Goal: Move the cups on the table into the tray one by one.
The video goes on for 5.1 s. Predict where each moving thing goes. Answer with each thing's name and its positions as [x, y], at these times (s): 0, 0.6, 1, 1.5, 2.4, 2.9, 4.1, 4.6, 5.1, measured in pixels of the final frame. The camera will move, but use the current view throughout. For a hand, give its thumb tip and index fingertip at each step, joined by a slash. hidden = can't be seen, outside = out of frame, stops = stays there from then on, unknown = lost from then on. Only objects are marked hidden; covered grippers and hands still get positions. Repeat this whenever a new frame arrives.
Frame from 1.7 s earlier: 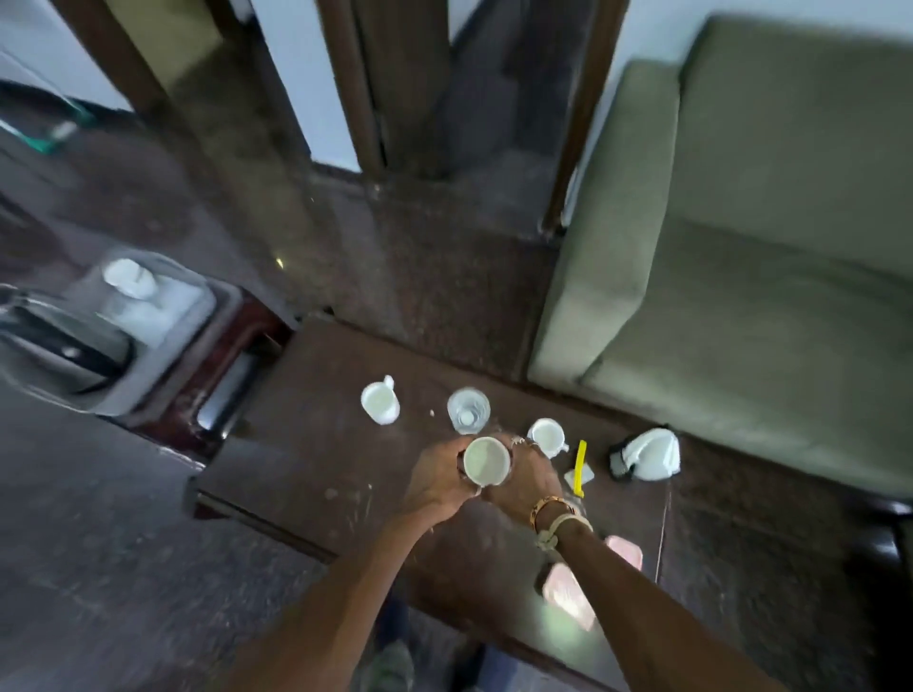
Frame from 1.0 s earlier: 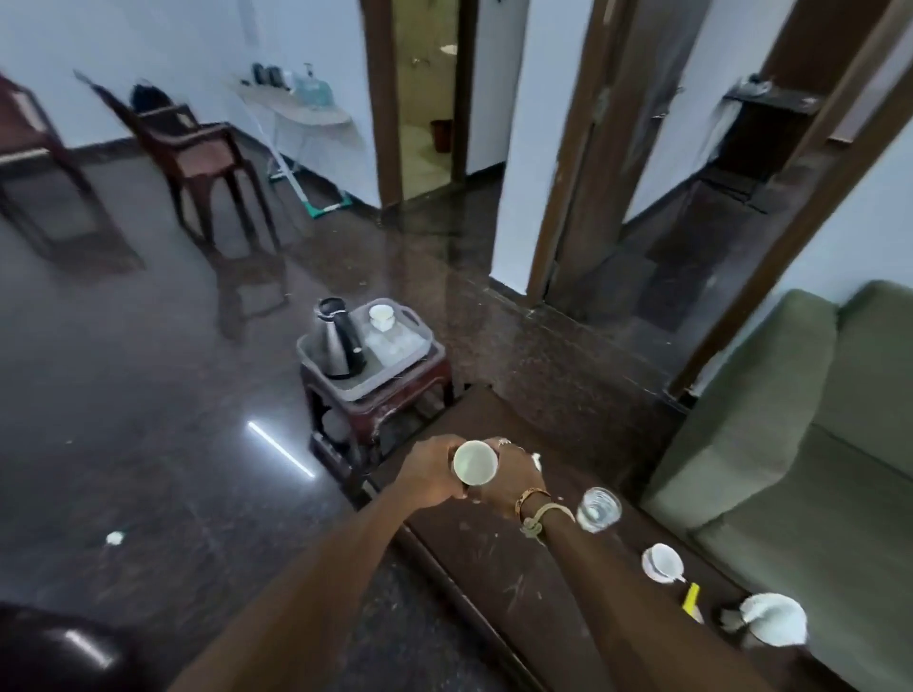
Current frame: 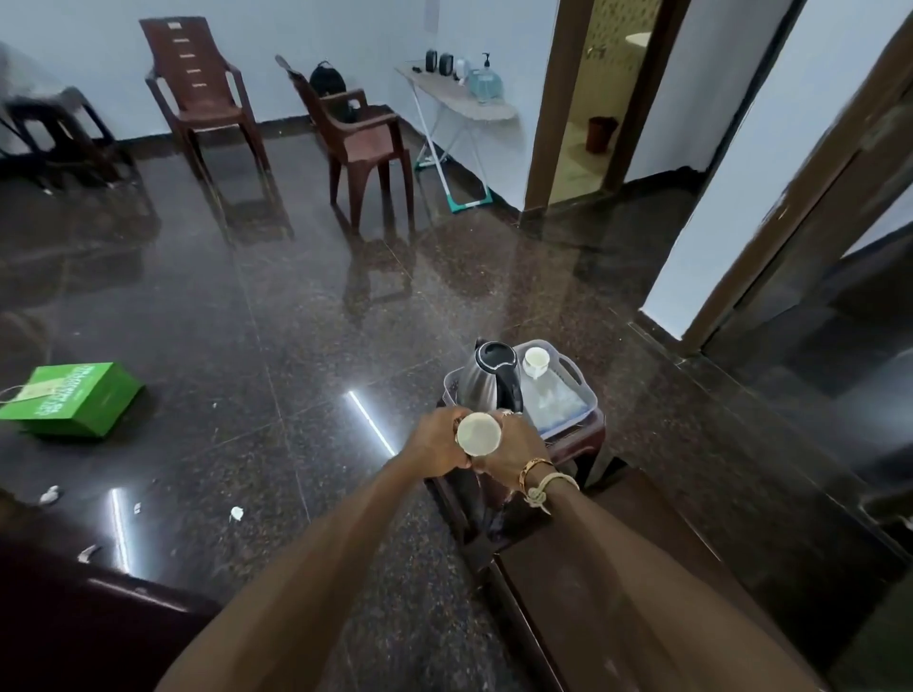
white cup: [479, 434] [476, 350] [533, 339] [550, 323] [515, 368] [514, 374] hidden hidden hidden
left hand: [475, 471]/[475, 425] [464, 366]/[474, 338] [520, 349]/[534, 328] [533, 321]/[550, 318] [507, 360]/[518, 359] [507, 356]/[516, 362] [681, 288]/[681, 290] [728, 489]/[738, 482] outside
right hand: [464, 463]/[478, 432] [453, 352]/[470, 343] [518, 339]/[536, 325] [539, 329]/[554, 312] [520, 363]/[523, 354] [516, 368]/[520, 360] [644, 323]/[683, 333] [659, 523]/[717, 571] outside

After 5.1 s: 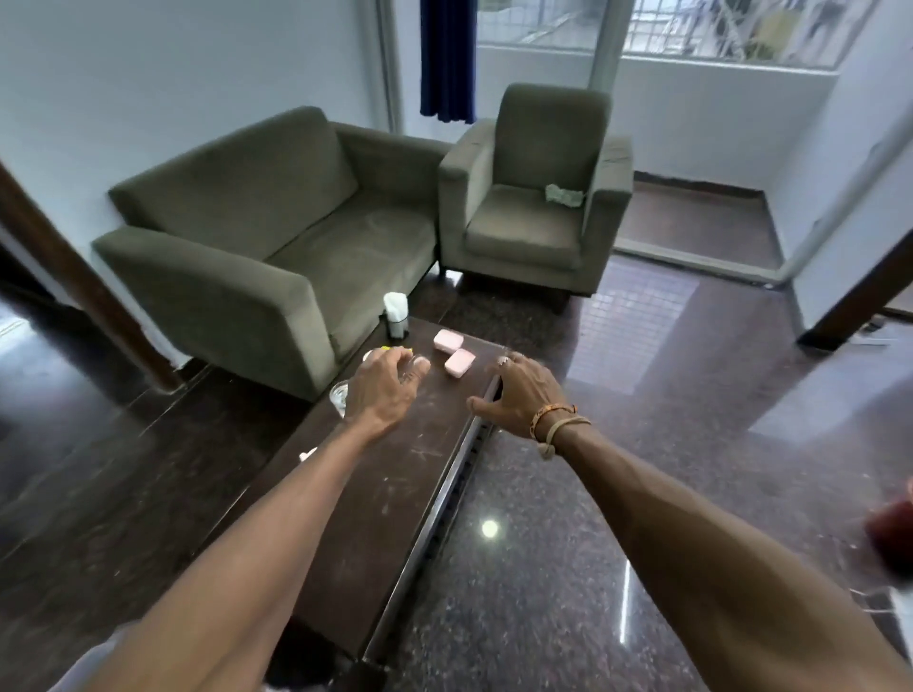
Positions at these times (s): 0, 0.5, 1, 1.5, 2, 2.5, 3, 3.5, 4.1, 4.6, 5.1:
left hand: [427, 362]/[412, 358] [520, 290]/[505, 286] [541, 273]/[527, 271] [556, 226]/[544, 225] [571, 199]/[560, 201] [512, 206]/[502, 207] [399, 241]/[387, 243] [356, 292]/[343, 297] [348, 309]/[336, 315] [363, 328]/[354, 335] [382, 358]/[377, 368]
right hand: [469, 400]/[490, 382] [546, 326]/[568, 310] [568, 295]/[581, 279] [579, 251]/[591, 239] [587, 222]/[597, 211] [532, 216]/[533, 204] [429, 240]/[423, 228] [381, 286]/[371, 278] [364, 301]/[355, 295] [379, 317]/[378, 314] [387, 344]/[388, 348]

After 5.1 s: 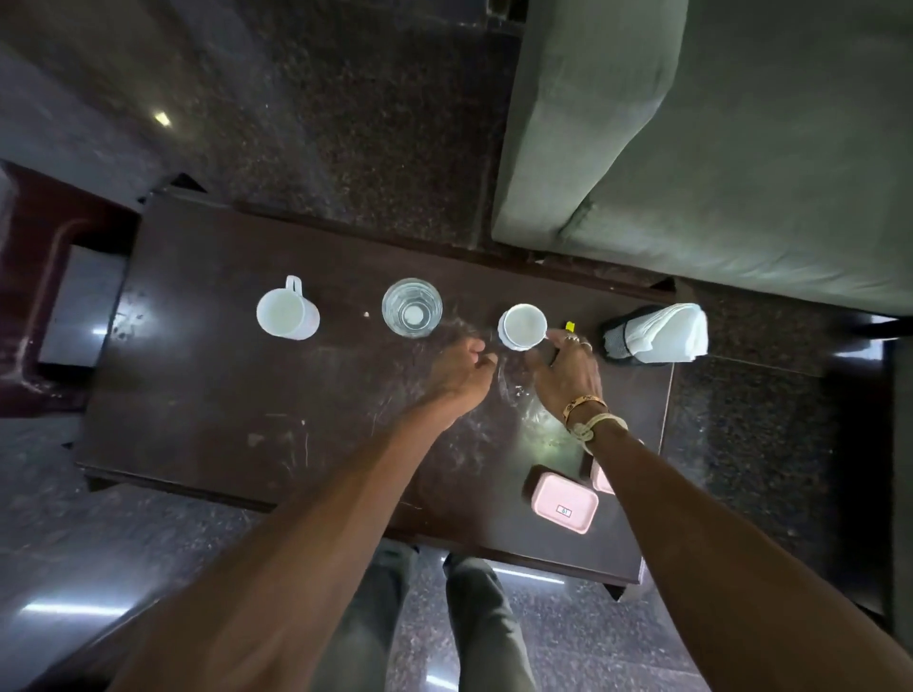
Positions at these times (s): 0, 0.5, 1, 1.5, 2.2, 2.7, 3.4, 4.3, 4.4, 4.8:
small white cup: [522, 327] [521, 327] [520, 330] [491, 261] outside outside outside outside outside outside
left hand: [494, 354]/[483, 344] [507, 318]/[499, 319] [494, 315]/[506, 321] [462, 262]/[468, 243] outside outside outside outside outside outside
right hand: [532, 356]/[536, 352] [536, 297]/[534, 318] [561, 274]/[521, 316] [516, 232]/[497, 246] outside outside outside outside outside outside

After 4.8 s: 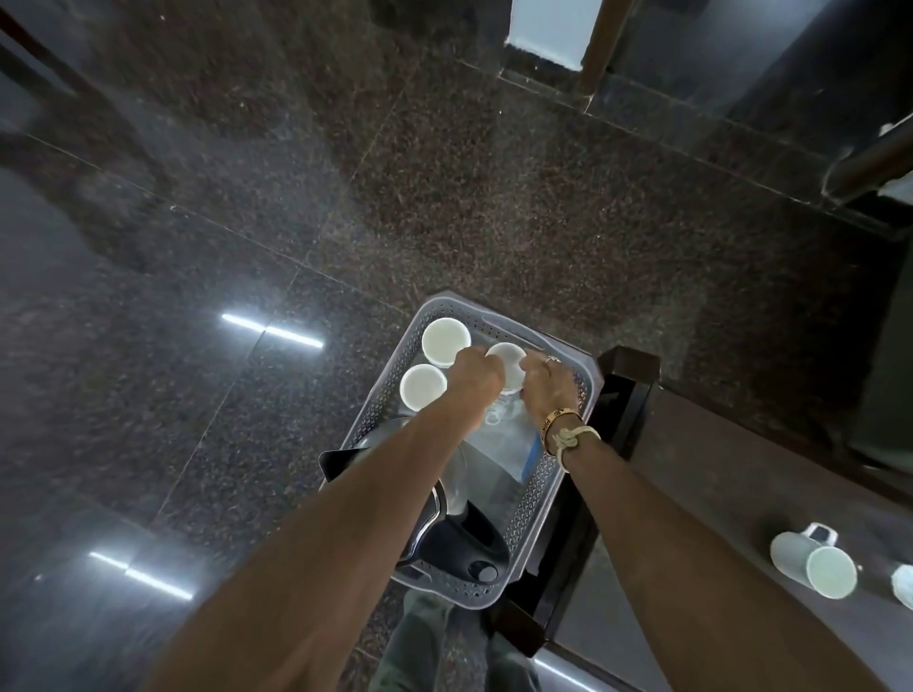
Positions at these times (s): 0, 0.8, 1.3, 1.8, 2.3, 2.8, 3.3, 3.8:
left hand: [487, 364]/[489, 365] [567, 389]/[582, 393] outside outside outside outside outside outside
right hand: [522, 360]/[508, 371] [672, 400]/[640, 414] outside outside unknown

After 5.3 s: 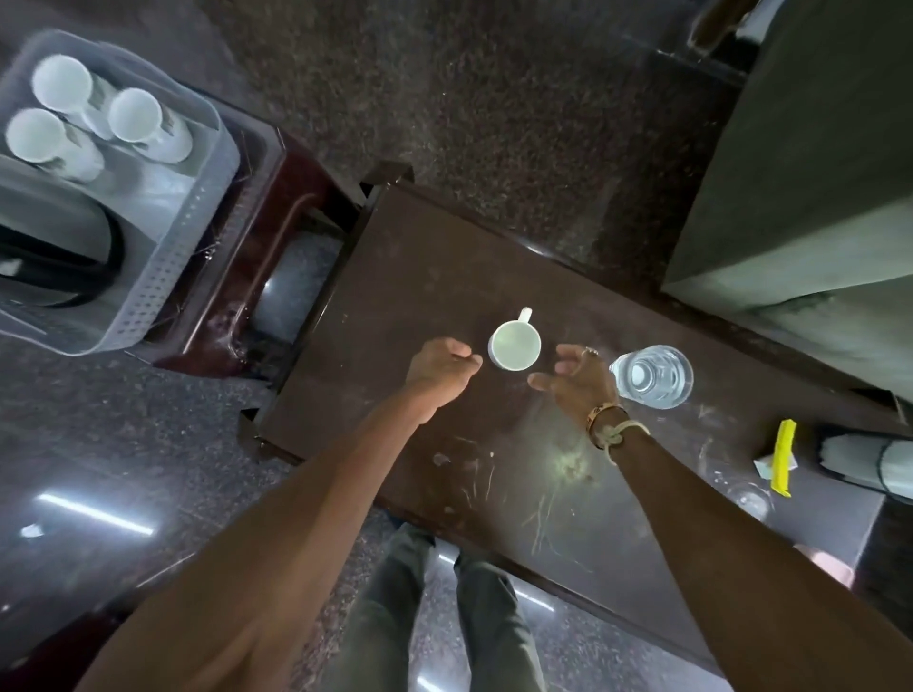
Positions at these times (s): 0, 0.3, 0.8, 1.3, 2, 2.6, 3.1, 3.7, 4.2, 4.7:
white mug with handle: [515, 344] [514, 345] [511, 351] [416, 302] outside outside outside [12, 99] [87, 142] [136, 173]
left hand: [483, 357]/[471, 353] [496, 368]/[487, 341] [505, 387]/[501, 330] [417, 381]/[397, 271] outside outside outside outside outside/[21, 84] outside/[95, 137]
right hand: [528, 379]/[556, 351] [519, 379]/[540, 342] [511, 390]/[521, 337] [424, 383]/[436, 273] outside outside outside [41, 119]/[29, 69] [95, 171]/[93, 145] [127, 195]/[120, 179]

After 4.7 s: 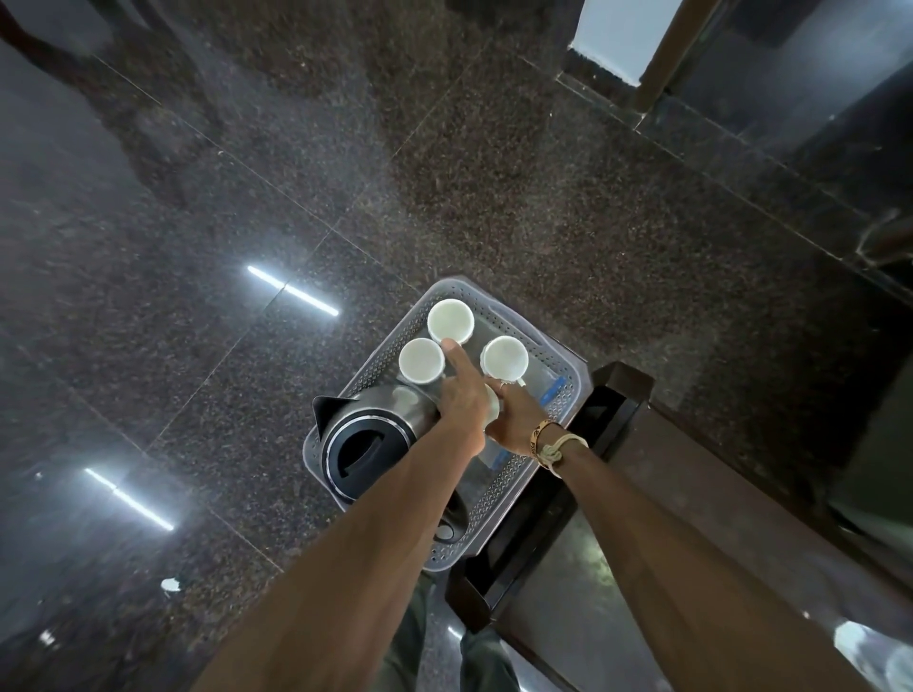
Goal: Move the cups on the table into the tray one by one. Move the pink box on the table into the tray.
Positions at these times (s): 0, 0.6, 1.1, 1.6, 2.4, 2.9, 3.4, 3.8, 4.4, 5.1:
white mug with handle: [491, 405] [494, 425] [494, 425] hidden hidden hidden hidden hidden hidden hidden
left hand: [443, 336]/[465, 369] [511, 374]/[501, 396] [674, 460]/[646, 478] outside unknown
right hand: [480, 422]/[468, 400] [527, 446]/[534, 424] [711, 567]/[705, 584] outside unknown

